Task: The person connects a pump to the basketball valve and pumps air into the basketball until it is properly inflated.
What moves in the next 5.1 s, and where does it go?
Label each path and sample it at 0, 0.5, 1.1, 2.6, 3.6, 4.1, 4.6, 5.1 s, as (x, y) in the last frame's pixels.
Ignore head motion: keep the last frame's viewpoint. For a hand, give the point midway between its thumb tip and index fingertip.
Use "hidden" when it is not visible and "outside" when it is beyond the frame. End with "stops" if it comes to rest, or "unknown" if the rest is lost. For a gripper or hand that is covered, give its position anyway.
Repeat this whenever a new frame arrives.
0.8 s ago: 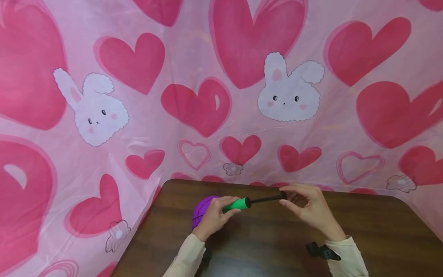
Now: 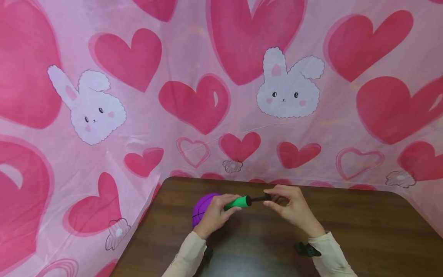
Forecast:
right hand: (264, 201) (255, 205) (256, 206) (276, 197) (253, 207) (261, 204) (278, 197) (277, 196)

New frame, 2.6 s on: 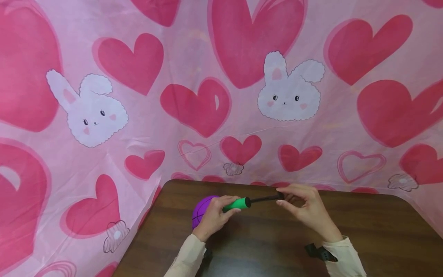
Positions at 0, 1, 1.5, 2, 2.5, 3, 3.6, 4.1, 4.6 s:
right hand: (277, 200) (254, 210) (262, 207) (279, 200) (278, 199) (257, 206) (254, 208) (259, 206) (274, 199)

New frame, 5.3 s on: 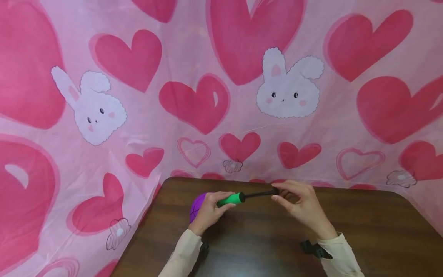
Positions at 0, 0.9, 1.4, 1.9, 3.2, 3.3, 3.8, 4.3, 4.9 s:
right hand: (273, 195) (252, 204) (252, 205) (257, 202) (263, 196) (259, 197) (247, 201) (249, 201) (270, 193)

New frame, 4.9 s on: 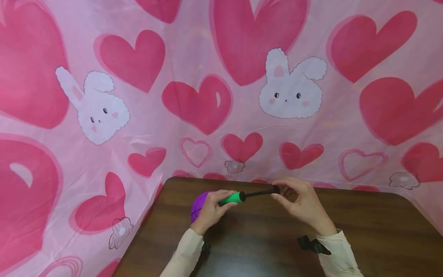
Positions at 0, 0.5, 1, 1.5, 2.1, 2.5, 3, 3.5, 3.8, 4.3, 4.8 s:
right hand: (272, 194) (268, 193) (248, 199) (248, 200) (266, 191) (268, 191) (249, 198) (249, 200) (255, 198) (272, 192) (269, 192)

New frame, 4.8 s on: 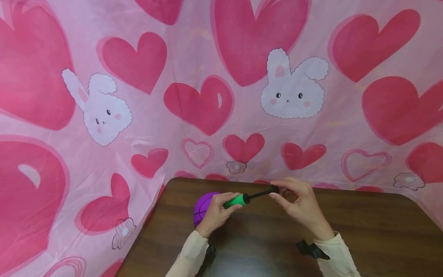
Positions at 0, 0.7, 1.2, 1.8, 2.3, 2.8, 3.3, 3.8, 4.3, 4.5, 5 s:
right hand: (271, 193) (251, 202) (254, 202) (275, 195) (265, 196) (250, 204) (249, 205) (248, 205) (249, 207) (254, 205) (270, 198)

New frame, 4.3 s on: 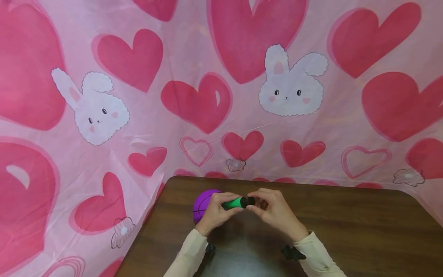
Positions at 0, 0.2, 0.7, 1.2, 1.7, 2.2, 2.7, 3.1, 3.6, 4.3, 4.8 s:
right hand: (248, 205) (252, 203) (269, 197) (252, 198) (245, 202) (248, 204) (264, 196) (265, 194) (247, 201) (246, 204) (263, 195)

